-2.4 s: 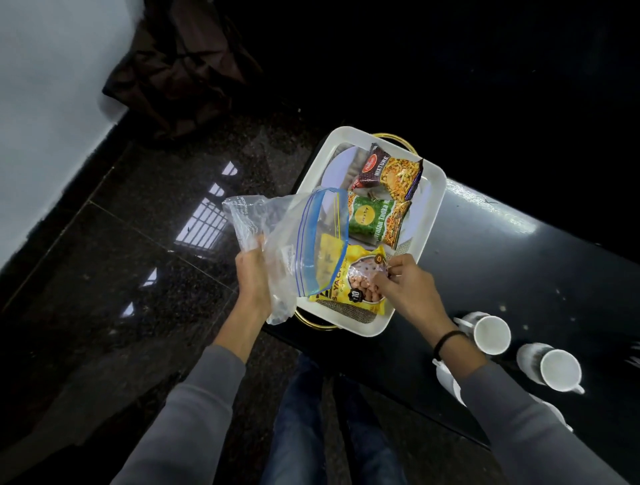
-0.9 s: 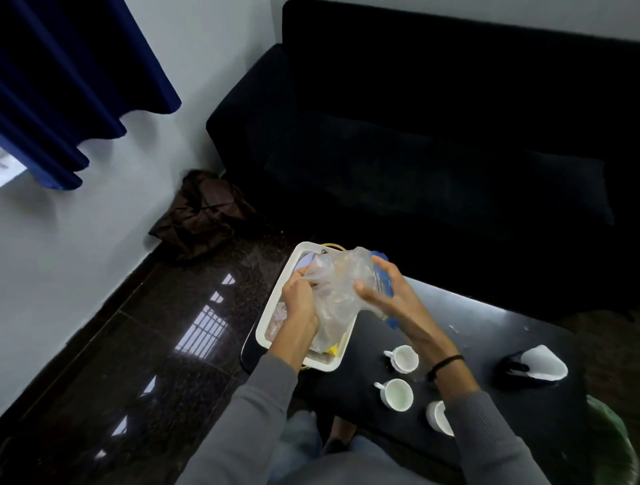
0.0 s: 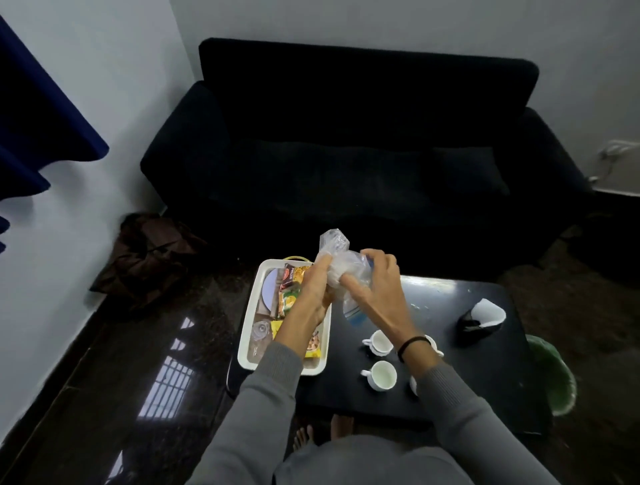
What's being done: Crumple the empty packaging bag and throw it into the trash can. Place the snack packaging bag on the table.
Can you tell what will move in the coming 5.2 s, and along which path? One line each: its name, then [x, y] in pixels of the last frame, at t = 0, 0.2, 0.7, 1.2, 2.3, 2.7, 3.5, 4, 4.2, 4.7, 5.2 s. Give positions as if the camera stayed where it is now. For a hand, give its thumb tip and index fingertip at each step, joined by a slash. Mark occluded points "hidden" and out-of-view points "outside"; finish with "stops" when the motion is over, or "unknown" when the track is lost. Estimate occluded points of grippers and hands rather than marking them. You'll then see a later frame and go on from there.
clear plastic bag with blue zip: [345, 270] [355, 274] [410, 282] [517, 314] [560, 372] [548, 380] [534, 368] [534, 368] [534, 368] hidden hidden
yellow Zoff soya chunks packet: [305, 340] [305, 340] [305, 340] [305, 340] [305, 340] [305, 340] [305, 340] [305, 340] [305, 340] [305, 340] [288, 319]
left hand: [329, 259]/[342, 269] [338, 261]/[348, 265] [403, 267]/[407, 275] [566, 291]/[537, 295] [574, 371]/[561, 355] [560, 369]/[541, 350] [564, 357]/[559, 347] [493, 328]/[493, 318] [442, 322]/[440, 311] [325, 328]/[324, 320] [291, 336]/[281, 339]
right hand: [342, 277]/[358, 256] [351, 281]/[375, 256] [418, 267]/[427, 264] [551, 284]/[539, 304] [571, 363]/[572, 372] [563, 367]/[573, 384] [567, 352]/[569, 354] [502, 319]/[503, 318] [446, 310]/[447, 310] [326, 320]/[326, 320] [302, 336]/[310, 321]

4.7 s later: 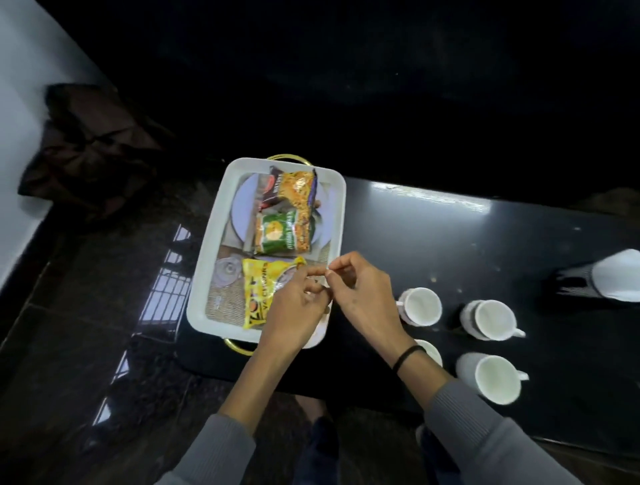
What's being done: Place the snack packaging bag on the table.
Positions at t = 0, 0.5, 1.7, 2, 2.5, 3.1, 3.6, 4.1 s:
yellow Zoff soya chunks packet: [270, 290] [280, 293] [300, 244] [343, 230] [367, 245] [383, 239] [398, 226] [396, 224]
left hand: [327, 286]/[328, 270] [273, 289]/[259, 291] [298, 235]/[281, 220] [341, 220]/[331, 198] [357, 196]/[347, 205] [383, 237]/[370, 235] [377, 227]/[366, 216] [392, 242]/[389, 208]
right hand: [330, 273]/[330, 272] [290, 289]/[307, 265] [334, 275]/[339, 258] [346, 236]/[347, 219] [387, 212]/[372, 227] [398, 230]/[396, 233] [404, 232]/[422, 223] [404, 248]/[401, 210]

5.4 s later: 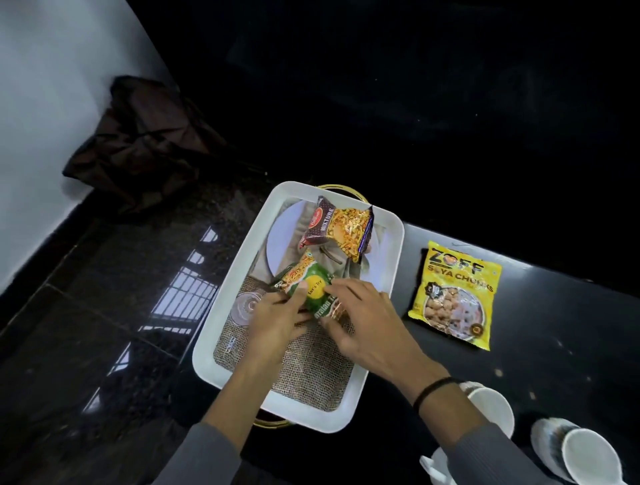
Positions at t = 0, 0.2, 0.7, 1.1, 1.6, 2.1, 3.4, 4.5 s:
green snack packet: [314, 287] [313, 290] [343, 290] [403, 310] [544, 311] [543, 322] [533, 311] [533, 311]
brown Mixture snack packet: [338, 228] [338, 228] [338, 228] [338, 228] [338, 228] [338, 228] [338, 228] [329, 246]
left hand: [306, 285]/[305, 294] [318, 280]/[312, 285] [344, 304]/[337, 275] [402, 283]/[401, 303] [478, 313]/[481, 314] [535, 323]/[535, 311] [398, 268]/[395, 242] [321, 246]/[322, 249]
right hand: [322, 315]/[323, 281] [321, 318]/[324, 286] [334, 321]/[346, 283] [406, 299]/[397, 307] [553, 306]/[544, 307] [564, 330]/[577, 324] [410, 265]/[405, 246] [319, 269]/[319, 236]

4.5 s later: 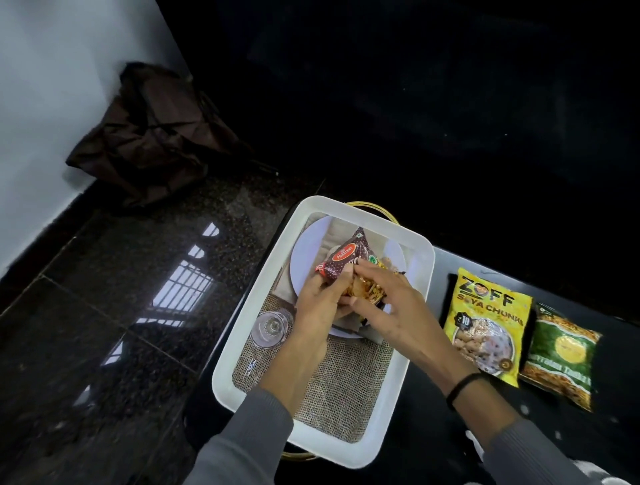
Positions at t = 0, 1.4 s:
brown Mixture snack packet: [358, 270] outside
left hand: [352, 270]/[350, 272] outside/[628, 361]
right hand: [352, 297]/[352, 260] outside

